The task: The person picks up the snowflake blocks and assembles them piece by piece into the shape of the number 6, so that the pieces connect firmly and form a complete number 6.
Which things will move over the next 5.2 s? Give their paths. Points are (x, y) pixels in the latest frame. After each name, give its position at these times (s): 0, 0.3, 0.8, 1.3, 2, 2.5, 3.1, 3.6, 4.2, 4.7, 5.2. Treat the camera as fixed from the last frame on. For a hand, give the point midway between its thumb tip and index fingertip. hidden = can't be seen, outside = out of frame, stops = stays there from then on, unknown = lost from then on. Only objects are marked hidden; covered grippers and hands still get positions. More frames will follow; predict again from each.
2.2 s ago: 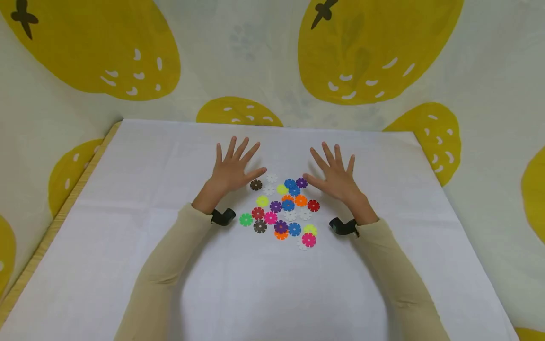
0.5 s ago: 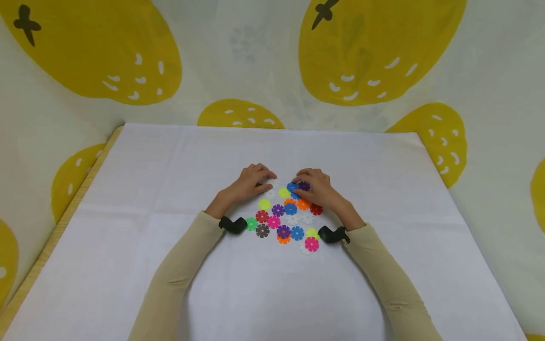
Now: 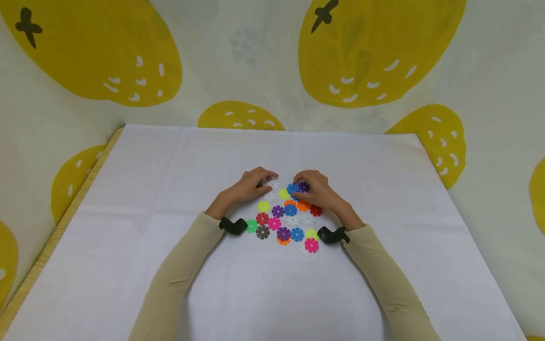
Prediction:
white snowflake block: (272, 184) (269, 185) (270, 185) (274, 185) (279, 186) (280, 186) (280, 187) (280, 186) (282, 186) (277, 195) (279, 196)

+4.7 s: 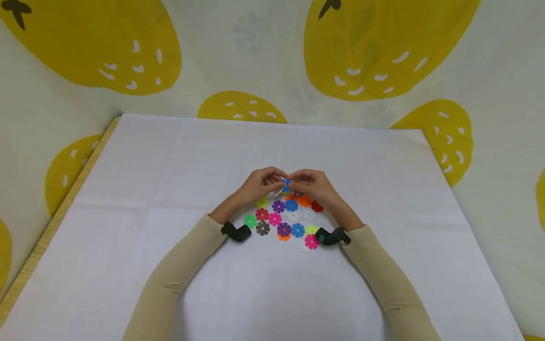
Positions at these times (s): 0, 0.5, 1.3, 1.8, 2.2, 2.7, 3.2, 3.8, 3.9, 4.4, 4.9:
right hand: (294, 182) (302, 189) (304, 187) (304, 185) (302, 187) (300, 185) (305, 184) (310, 187) (310, 188) (310, 182) (309, 177)

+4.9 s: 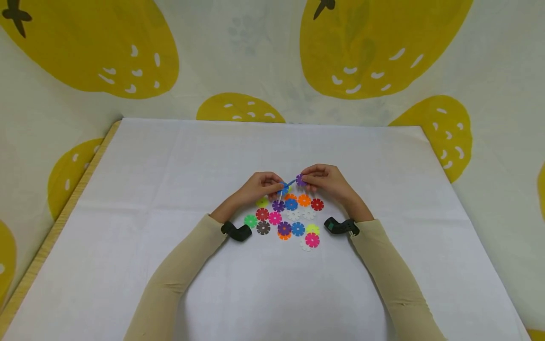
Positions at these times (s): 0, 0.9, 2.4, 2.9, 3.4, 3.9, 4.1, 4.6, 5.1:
white snowflake block: (281, 196) (280, 198) (283, 207) (281, 211) stops
blue snowflake block: (284, 189) (285, 191) (284, 199) (279, 204) stops
blue snowflake block: (291, 183) (291, 186) (289, 191) (285, 196) stops
purple snowflake block: (301, 180) (297, 182) (294, 185) (289, 189) stops
blue snowflake block: (291, 205) (291, 205) (291, 205) (291, 205) (291, 205) (291, 205) (290, 204) (293, 199) (297, 188)
right hand: (309, 176) (304, 178) (301, 179) (297, 185) (300, 191) (297, 203) (297, 204) (302, 197) (307, 187)

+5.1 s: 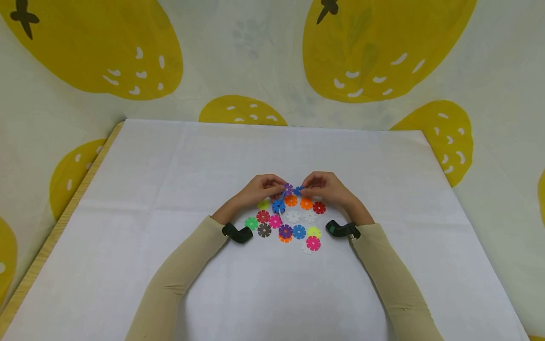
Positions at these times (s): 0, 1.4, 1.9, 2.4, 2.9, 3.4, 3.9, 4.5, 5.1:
blue snowflake block: (298, 190) (292, 189) (291, 180) (290, 180) (289, 181) (289, 181) (290, 182) stops
orange snowflake block: (291, 201) (291, 201) (291, 201) (291, 201) (291, 199) (294, 196) (300, 184) stops
right hand: (308, 190) (304, 189) (301, 188) (297, 201) (297, 199) (300, 194) (307, 180) (308, 173) (305, 177)

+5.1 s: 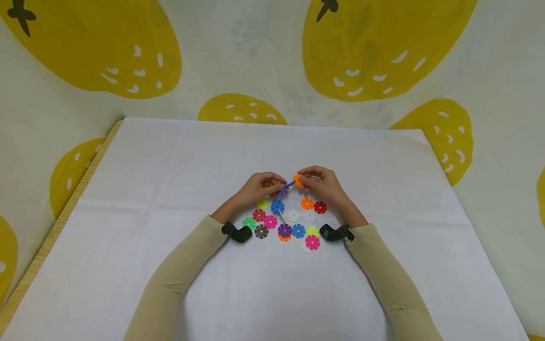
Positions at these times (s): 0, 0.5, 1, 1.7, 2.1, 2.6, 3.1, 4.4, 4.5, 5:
blue snowflake block: (278, 207) (276, 207) (275, 206) (272, 216) (272, 215) (272, 215) (276, 212) (275, 217) stops
blue snowflake block: (279, 198) (279, 197) (277, 198) (272, 207) (272, 206) (272, 205) (274, 203) (273, 207) stops
purple snowflake block: (283, 190) (283, 191) (280, 190) (274, 198) (274, 197) (274, 196) (273, 194) (273, 198) stops
blue snowflake block: (290, 185) (289, 186) (287, 184) (281, 192) (280, 190) (280, 188) (277, 186) (278, 190) stops
orange snowflake block: (299, 180) (298, 182) (295, 179) (287, 187) (286, 185) (285, 183) (282, 179) (285, 186) stops
orange snowflake block: (307, 204) (307, 204) (307, 204) (307, 204) (307, 204) (307, 204) (308, 201) (296, 185) stops
right hand: (305, 176) (304, 178) (302, 176) (298, 184) (304, 191) (312, 202) (313, 200) (304, 186) stops

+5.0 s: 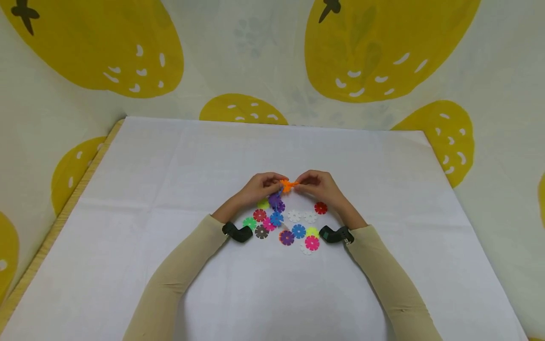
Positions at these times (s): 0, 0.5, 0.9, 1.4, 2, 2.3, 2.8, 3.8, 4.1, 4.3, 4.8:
white snowflake block: (295, 217) (295, 217) (295, 217) (293, 214) (295, 206) (297, 196) (301, 181) stops
right hand: (302, 185) (306, 192) (302, 208) (299, 214) (302, 202) (303, 192) (309, 177) stops

